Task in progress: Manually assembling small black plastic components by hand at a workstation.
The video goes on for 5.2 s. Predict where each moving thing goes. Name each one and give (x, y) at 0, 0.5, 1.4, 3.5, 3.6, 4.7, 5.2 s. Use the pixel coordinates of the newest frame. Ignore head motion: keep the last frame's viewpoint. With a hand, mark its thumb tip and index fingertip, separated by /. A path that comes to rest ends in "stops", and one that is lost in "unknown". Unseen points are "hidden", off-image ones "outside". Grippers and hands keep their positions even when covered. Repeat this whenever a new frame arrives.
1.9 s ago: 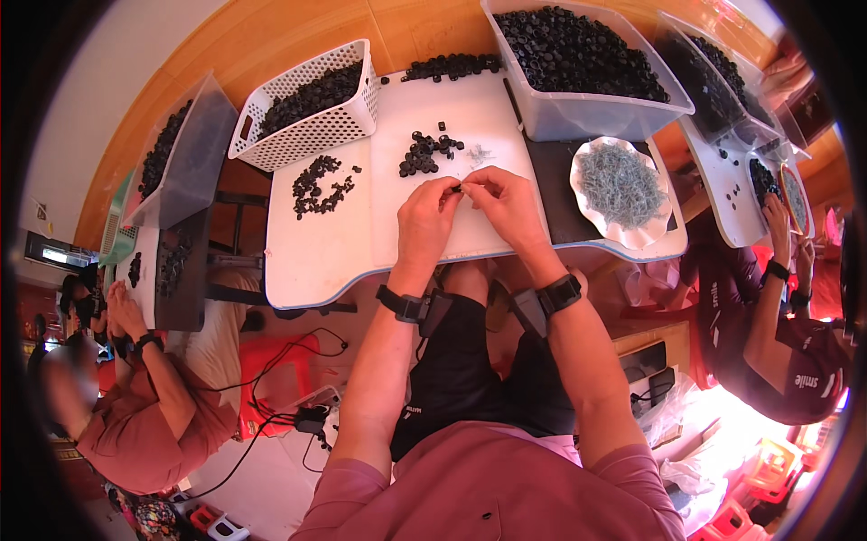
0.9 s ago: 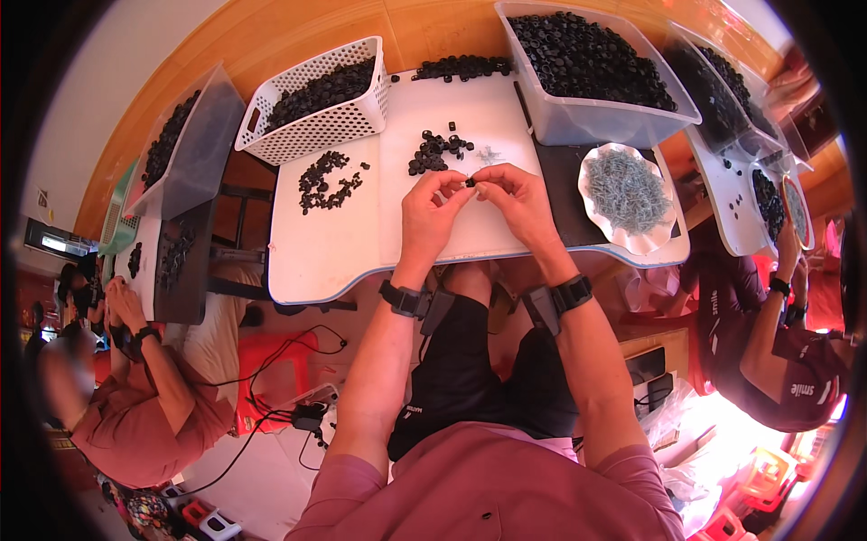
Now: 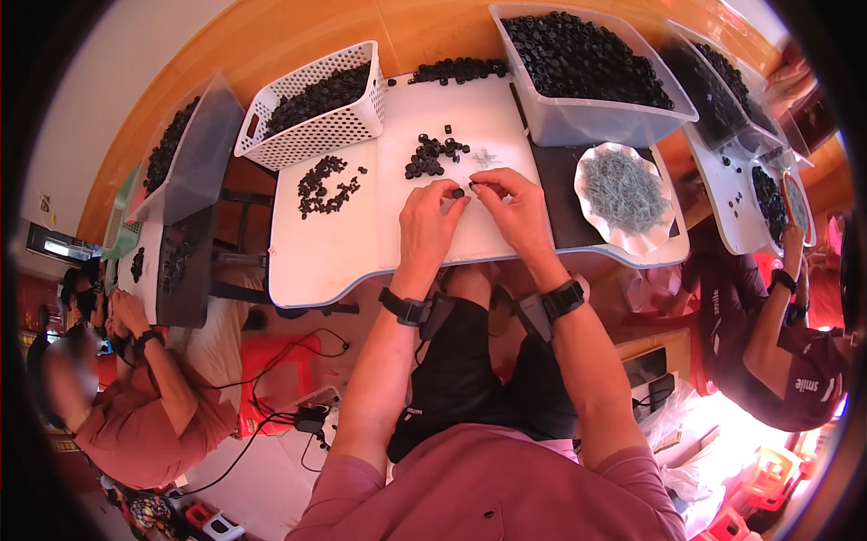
round black plastic cap: (458, 193) (461, 197) (460, 193) (458, 196) (458, 195) (436, 180) (439, 181)
left hand: (463, 200)/(452, 186) (466, 203)/(457, 187) (462, 202)/(457, 188) (460, 203)/(454, 188) (459, 202)/(455, 188) (445, 185)/(441, 176) (443, 182)/(438, 175)

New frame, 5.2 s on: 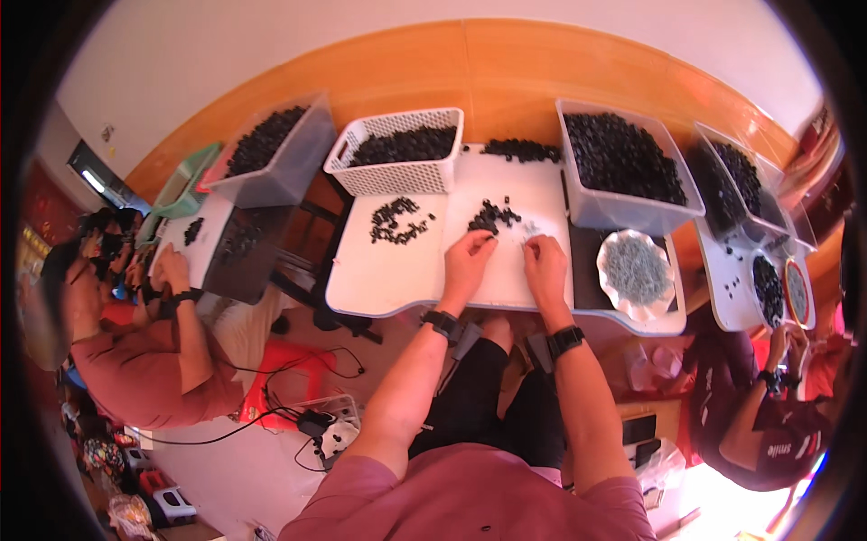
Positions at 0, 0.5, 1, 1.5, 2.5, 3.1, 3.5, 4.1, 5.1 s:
small black plastic insert: hidden hidden hidden hidden (504, 230) (508, 250) (515, 255) (509, 253) (526, 248)
left hand: (492, 241)/(489, 235) (458, 187)/(450, 176) (515, 249)/(516, 237) (512, 250)/(511, 246) (506, 237)/(508, 226) (509, 257)/(509, 245) (509, 257)/(512, 246) (510, 256)/(508, 245) (505, 238)/(511, 224)

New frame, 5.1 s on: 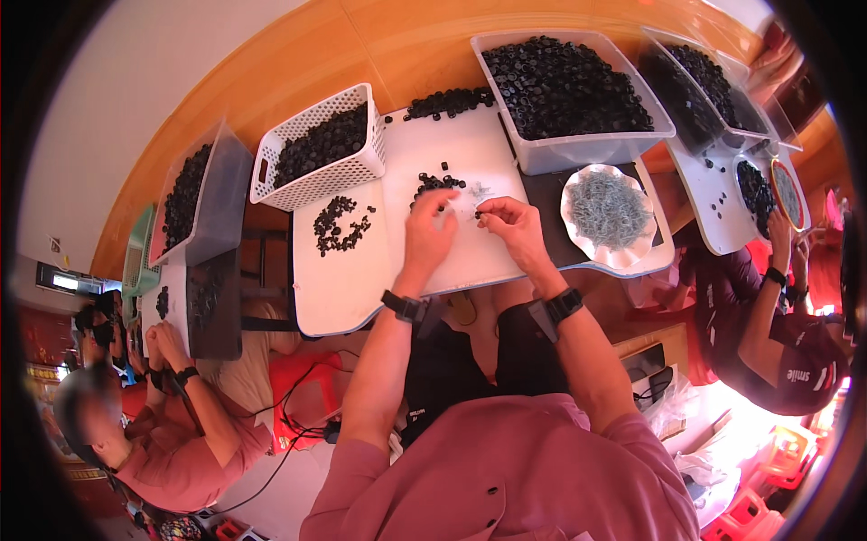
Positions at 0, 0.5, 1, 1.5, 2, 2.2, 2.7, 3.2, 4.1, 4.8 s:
round black plastic cap: (444, 165) (436, 164) (467, 215) stops
left hand: (452, 210)/(454, 194) (438, 172)/(438, 157) (470, 223)/(464, 210) stops

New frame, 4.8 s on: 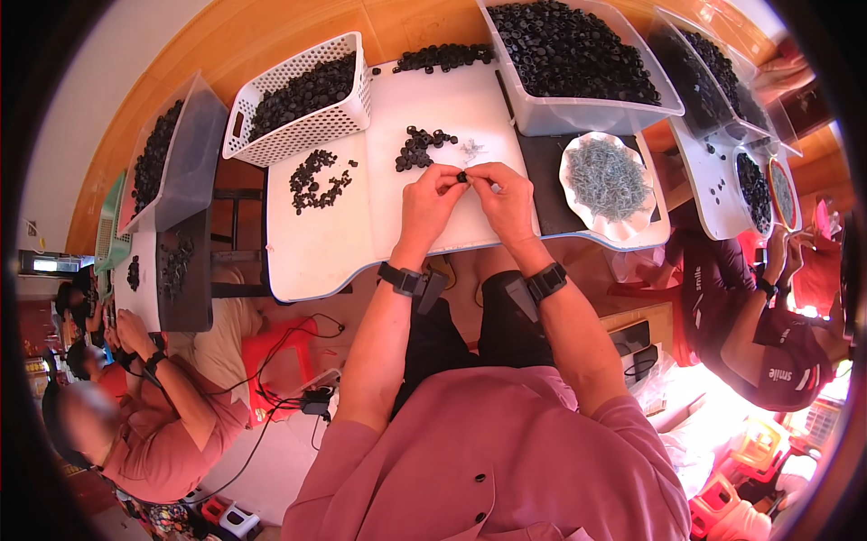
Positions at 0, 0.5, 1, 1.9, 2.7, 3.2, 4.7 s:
round black plastic cap: (462, 177) (457, 176) (460, 171) (419, 147) hidden hidden hidden
left hand: (463, 185)/(456, 174) (461, 182)/(454, 170) (457, 174)/(458, 169) (417, 150)/(413, 139) (457, 177)/(455, 168) (456, 176)/(448, 172) (457, 184)/(459, 173)

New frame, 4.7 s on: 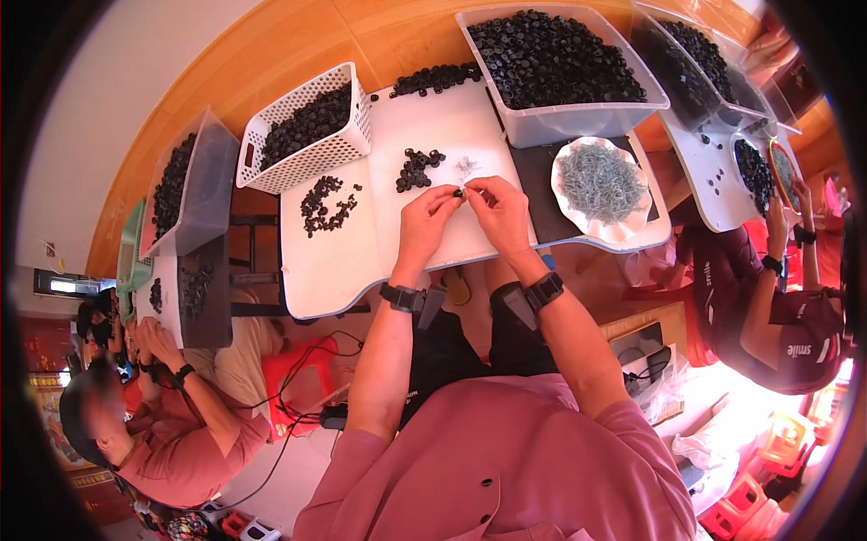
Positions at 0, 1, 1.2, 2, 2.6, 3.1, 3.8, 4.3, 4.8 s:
round black plastic cap: hidden hidden hidden hidden hidden hidden (430, 179) (436, 192) (442, 197)
left hand: (456, 200)/(458, 189) (459, 203)/(457, 190) (458, 202)/(456, 188) (460, 201)/(453, 190) (463, 203)/(459, 190) (445, 188)/(436, 172) (429, 186)/(429, 171) (439, 201)/(436, 183) (445, 204)/(439, 189)

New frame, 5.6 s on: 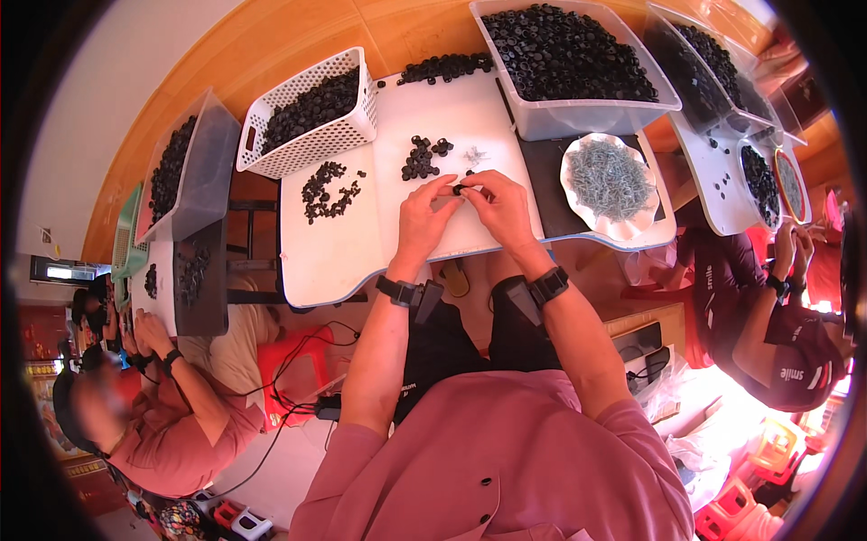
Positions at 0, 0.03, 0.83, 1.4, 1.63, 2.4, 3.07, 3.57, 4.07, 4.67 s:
left hand: (456, 199)/(453, 180) (456, 199)/(453, 180) (458, 198)/(455, 184) (457, 200)/(453, 186) (458, 198)/(455, 183) (466, 199)/(459, 188) (464, 198)/(457, 184) (459, 191)/(458, 185) (459, 187)/(455, 179) (363, 103)/(341, 78)
right hand: (468, 192)/(466, 182) (468, 191)/(466, 182) (468, 190)/(468, 182) (468, 192)/(467, 185) (470, 190)/(468, 183) (475, 188)/(472, 182) (469, 194)/(465, 188) (490, 179)/(488, 174) (474, 174)/(482, 165) (489, 171)/(494, 160)

